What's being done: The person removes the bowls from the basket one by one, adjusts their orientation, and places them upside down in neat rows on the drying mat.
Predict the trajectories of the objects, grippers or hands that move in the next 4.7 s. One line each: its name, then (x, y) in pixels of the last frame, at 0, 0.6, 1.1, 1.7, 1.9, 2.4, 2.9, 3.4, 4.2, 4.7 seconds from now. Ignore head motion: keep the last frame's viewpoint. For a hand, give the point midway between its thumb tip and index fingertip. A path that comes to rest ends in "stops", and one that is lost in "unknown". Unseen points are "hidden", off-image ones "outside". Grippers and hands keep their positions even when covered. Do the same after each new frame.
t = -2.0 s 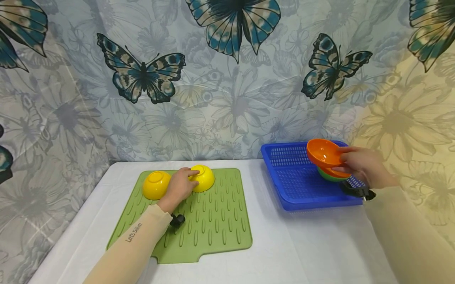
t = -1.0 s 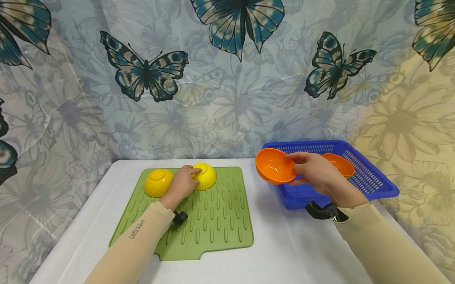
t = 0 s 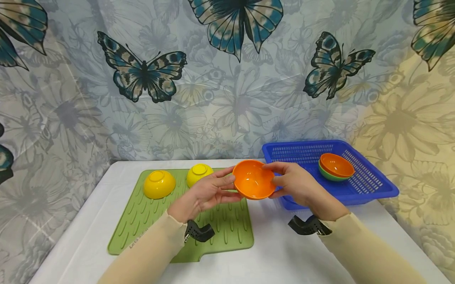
orange plastic bowl: (254, 180) (249, 179) (247, 183) (251, 198) (251, 200) (251, 206) (250, 193) (246, 193) (240, 195) (237, 196)
left hand: (243, 172) (241, 171) (244, 185) (248, 213) (247, 216) (247, 216) (244, 178) (242, 184) (238, 186) (235, 186)
right hand: (273, 175) (276, 168) (276, 174) (267, 182) (263, 186) (264, 196) (265, 187) (261, 187) (254, 189) (252, 189)

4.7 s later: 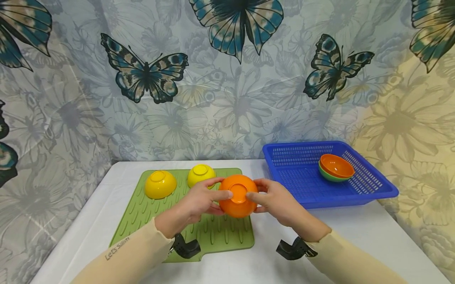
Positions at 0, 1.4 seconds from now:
orange plastic bowl: (238, 196) (178, 206)
left hand: (235, 186) (173, 197)
right hand: (253, 189) (324, 155)

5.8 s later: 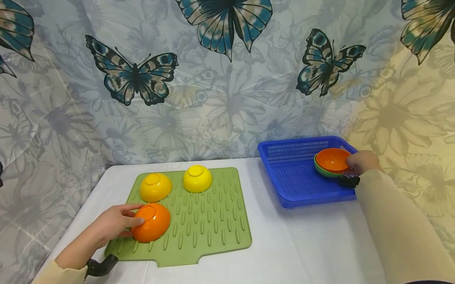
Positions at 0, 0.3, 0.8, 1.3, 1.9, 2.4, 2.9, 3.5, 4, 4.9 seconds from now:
orange plastic bowl: (151, 222) (150, 222) (149, 222) (150, 221) (149, 221) (140, 221) stops
orange plastic bowl: hidden (335, 157) (330, 156) (326, 154) (308, 160) (294, 165) (277, 172) (259, 184) (253, 190) (237, 189)
left hand: (150, 214) (150, 213) (150, 213) (150, 213) (150, 211) (176, 178) (210, 174) (236, 176) (242, 180) (236, 186)

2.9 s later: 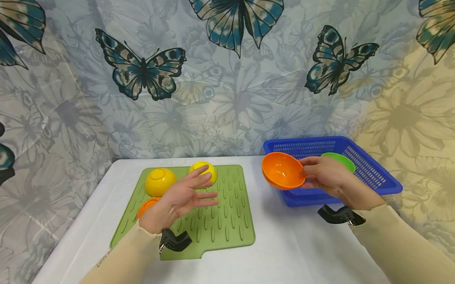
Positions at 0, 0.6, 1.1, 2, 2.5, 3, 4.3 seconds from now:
orange plastic bowl: (284, 171) (265, 183) (259, 188) (243, 187) (247, 196) (246, 206) (232, 195)
left hand: (216, 171) (242, 174) (248, 178) (242, 184) (246, 211) (244, 223) (226, 186)
right hand: (304, 168) (286, 178) (279, 183) (275, 185) (266, 187) (261, 196) (245, 188)

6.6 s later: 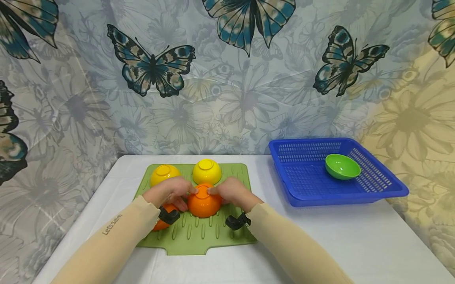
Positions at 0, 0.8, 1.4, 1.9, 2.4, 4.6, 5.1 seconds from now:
left hand: (201, 194) (210, 195) stops
right hand: (217, 194) (222, 192) (272, 170) (361, 142) (366, 154) unknown

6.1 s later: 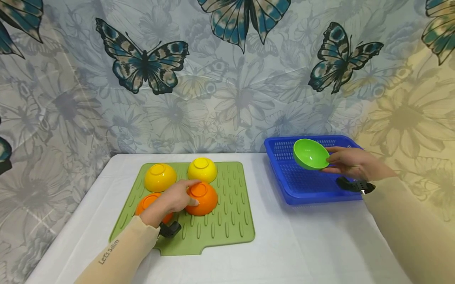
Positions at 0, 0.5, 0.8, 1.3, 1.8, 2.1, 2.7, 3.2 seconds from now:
green plastic bowl: (311, 155) (289, 164) (277, 172) (259, 185) (251, 190) (247, 189) (246, 189) (246, 203)
left hand: (205, 192) (205, 192) (204, 191) (230, 175) (240, 182) (239, 181) (245, 200) (243, 216)
right hand: (331, 156) (310, 160) (296, 167) (278, 176) (270, 181) (272, 177) (269, 178) (260, 193)

